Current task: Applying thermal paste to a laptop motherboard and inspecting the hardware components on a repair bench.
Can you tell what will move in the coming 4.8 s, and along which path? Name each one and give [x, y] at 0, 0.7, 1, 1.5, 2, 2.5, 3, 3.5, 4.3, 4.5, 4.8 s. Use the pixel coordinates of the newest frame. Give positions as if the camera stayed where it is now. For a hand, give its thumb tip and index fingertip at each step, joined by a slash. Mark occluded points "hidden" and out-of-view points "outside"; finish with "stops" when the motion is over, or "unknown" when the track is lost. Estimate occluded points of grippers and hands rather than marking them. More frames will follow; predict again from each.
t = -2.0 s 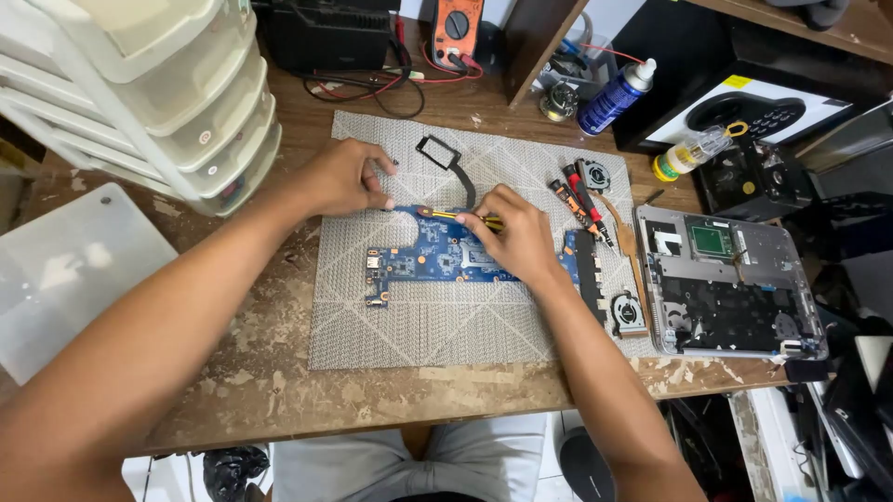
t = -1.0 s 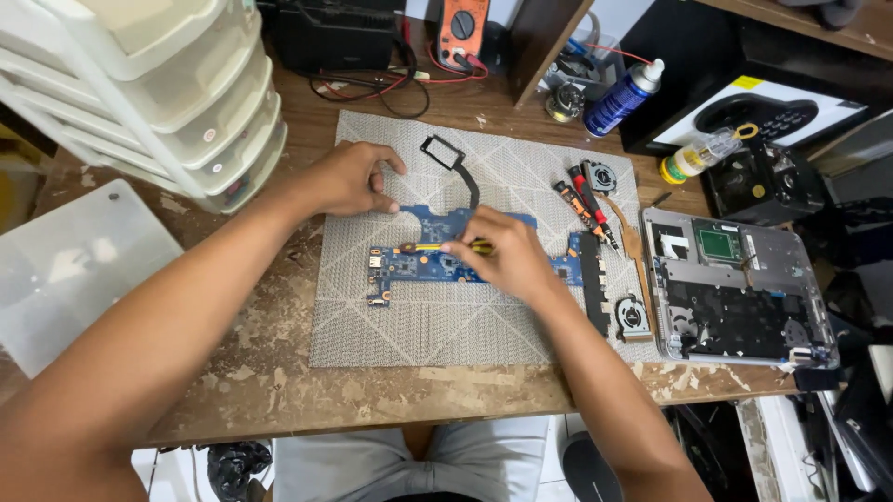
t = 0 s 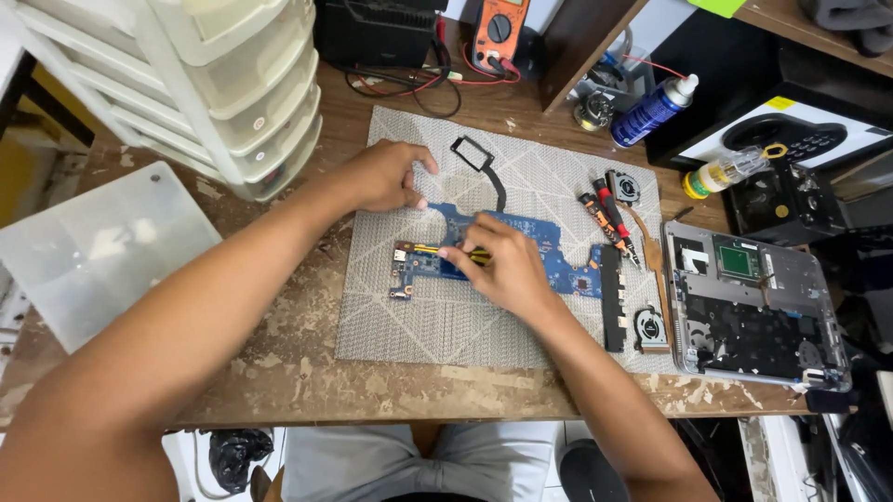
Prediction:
small yellow-handled brush: [449, 252] [453, 267] [443, 266] [467, 256] [465, 258] [479, 262] [481, 261] [481, 267] [464, 254] [464, 258] [467, 270]
right hand: [447, 251]/[465, 260] [452, 264]/[471, 270] [442, 264]/[461, 272] [466, 256]/[485, 262] [464, 258]/[482, 261] [479, 265]/[498, 267] [478, 265]/[496, 266] [478, 267]/[495, 269] [461, 255]/[481, 260] [463, 261]/[482, 267] [465, 272]/[486, 277]

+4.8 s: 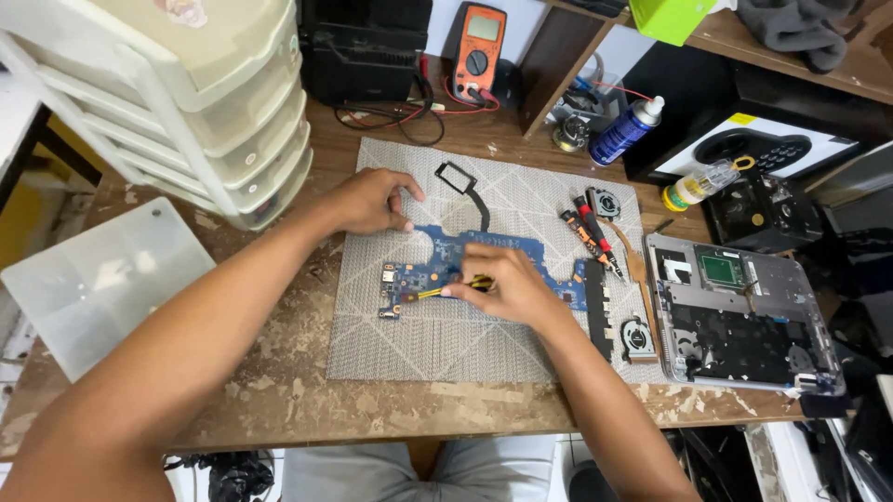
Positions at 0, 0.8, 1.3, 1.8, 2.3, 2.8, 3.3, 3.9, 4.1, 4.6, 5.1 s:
small yellow-handled brush: [452, 289] [507, 279] [493, 274] [491, 275] [493, 271] [496, 272] [511, 267] [508, 272] [505, 279] [509, 276] [495, 276]
left hand: [407, 228]/[418, 203] [445, 302]/[468, 248] [443, 305]/[463, 252] [436, 304]/[463, 249] [432, 303]/[462, 249] [431, 302]/[462, 249] [430, 302]/[462, 250] [427, 303]/[460, 267] [429, 303]/[459, 279] [431, 301]/[461, 267] [433, 301]/[462, 262]
right hand: [450, 290]/[470, 294] [499, 280]/[519, 279] [484, 274]/[509, 277] [484, 276]/[509, 278] [486, 274]/[509, 275] [492, 273]/[518, 278] [506, 273]/[530, 272] [502, 273]/[526, 276] [500, 281]/[524, 285] [503, 278]/[530, 279] [487, 279]/[514, 282]

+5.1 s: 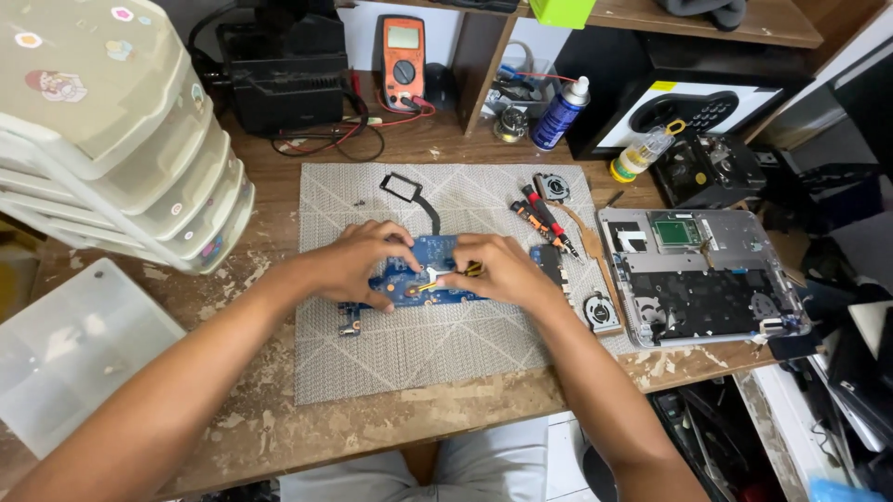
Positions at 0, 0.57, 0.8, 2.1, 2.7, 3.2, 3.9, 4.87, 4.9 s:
blue laptop motherboard: [445, 271] [448, 270] [441, 271] [426, 271] stops
small yellow-handled brush: [446, 279] [484, 245] [484, 245] [451, 273] [470, 270] [462, 256] [440, 260] [443, 242] [444, 241]
left hand: [387, 314]/[412, 271] [403, 317]/[425, 253] [397, 320]/[421, 254] [379, 320]/[404, 250] [377, 322]/[402, 252] [376, 321]/[402, 251] [379, 320]/[404, 242] stops
right hand: [439, 283]/[467, 281] [477, 245]/[501, 246] [476, 248]/[499, 245] [446, 275]/[469, 277] [466, 275]/[492, 272] [457, 257]/[480, 259] [433, 263]/[455, 257] [439, 243]/[461, 242] [440, 243]/[461, 243]

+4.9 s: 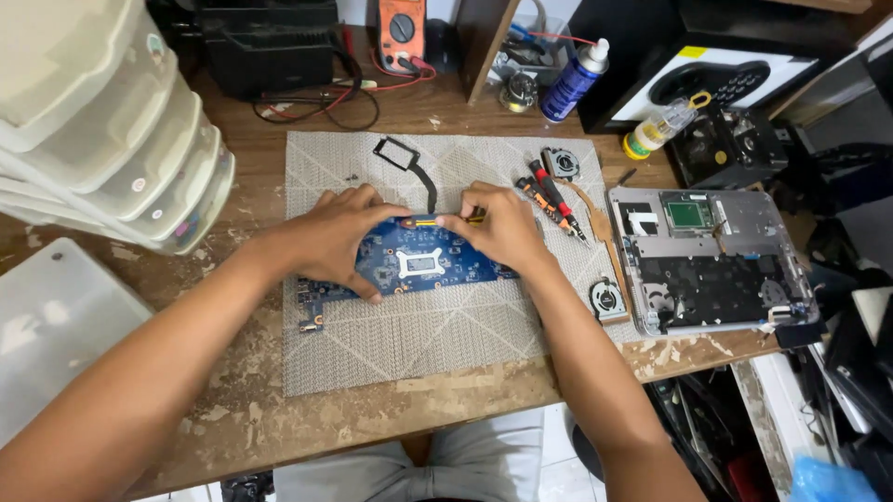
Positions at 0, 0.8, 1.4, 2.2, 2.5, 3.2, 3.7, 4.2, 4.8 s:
blue laptop motherboard: [421, 254] [425, 252] [426, 253] [426, 254] [428, 250] [424, 221] [413, 220] [404, 226] [402, 225]
small yellow-handled brush: [446, 220] [476, 229] [483, 220] [468, 213] [516, 193] [553, 176] [572, 184] [522, 220] [514, 219]
left hand: [371, 309]/[405, 214] [374, 309]/[409, 225] [373, 307]/[407, 219] [376, 306]/[410, 206] [373, 307]/[415, 213] [366, 271]/[416, 201] [355, 279]/[395, 190] [350, 278]/[389, 203] [350, 278]/[387, 208]
right hand: [442, 222]/[465, 223] [476, 234]/[496, 229] [480, 225]/[500, 225] [467, 216]/[483, 218] [508, 196]/[527, 191] [550, 172]/[558, 184] [564, 168]/[582, 199] [509, 224]/[551, 221] [499, 223]/[542, 219]

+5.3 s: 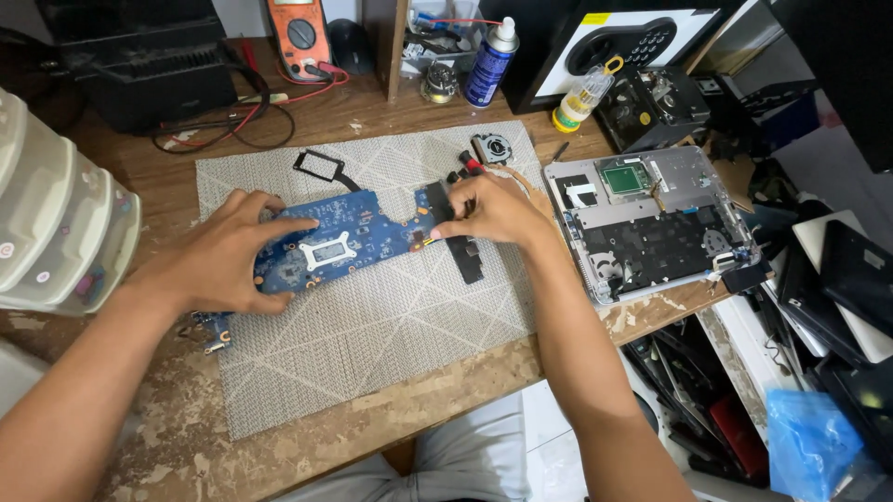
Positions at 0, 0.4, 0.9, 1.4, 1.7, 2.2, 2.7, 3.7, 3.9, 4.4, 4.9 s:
blue laptop motherboard: [333, 240] [333, 239] [330, 240] [328, 231] [332, 220] [335, 203] [326, 203] [318, 206] [308, 207] [310, 212] [319, 221]
small yellow-handled brush: [446, 231] [451, 213] [445, 222] [423, 204] [474, 163] [460, 220] stops
left hand: [289, 307]/[316, 224] [290, 306]/[316, 225] [286, 307]/[306, 234] [283, 298]/[304, 224] [282, 284]/[299, 214] [286, 248]/[304, 192] [289, 265]/[290, 179] [280, 272]/[285, 166] [292, 267]/[269, 151] [305, 270]/[280, 156] [307, 283]/[292, 167]
right hand: [433, 237]/[472, 222] [442, 219]/[482, 210] [448, 228]/[472, 217] [427, 210]/[455, 209] [465, 158]/[476, 176] [466, 176]/[461, 166] [464, 185]/[458, 186] [452, 192]/[460, 202] [445, 193]/[471, 212] [456, 177]/[475, 219] [453, 180]/[452, 187]

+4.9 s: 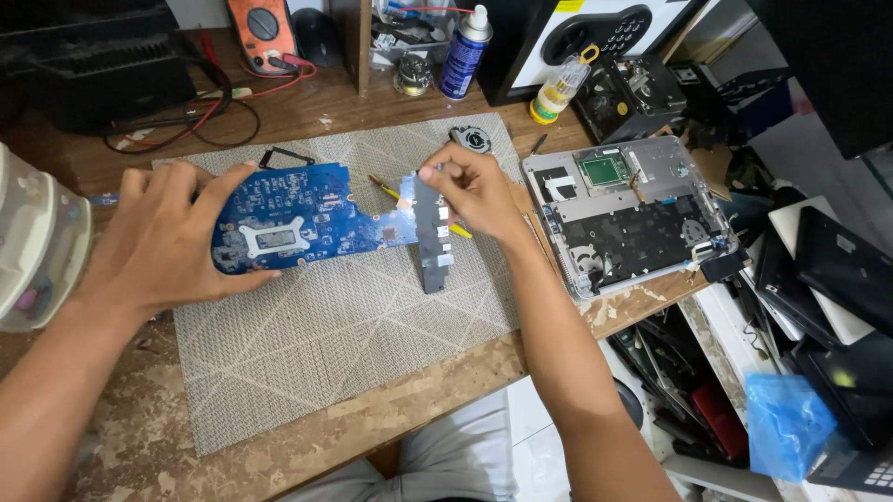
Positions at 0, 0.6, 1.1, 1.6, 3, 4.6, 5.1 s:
blue laptop motherboard: [282, 220] [279, 217] [271, 211] [269, 204] [269, 174] [295, 269] [302, 267]
left hand: [273, 286]/[250, 163] [270, 282]/[241, 162] [264, 278]/[231, 154] [266, 265]/[219, 149] [188, 185]/[212, 199] [318, 344]/[305, 235] [322, 346]/[310, 233]
right hand: [422, 174]/[423, 181] [411, 243]/[415, 139] [421, 225]/[450, 104] [423, 229]/[431, 210] [415, 165]/[417, 153] unknown

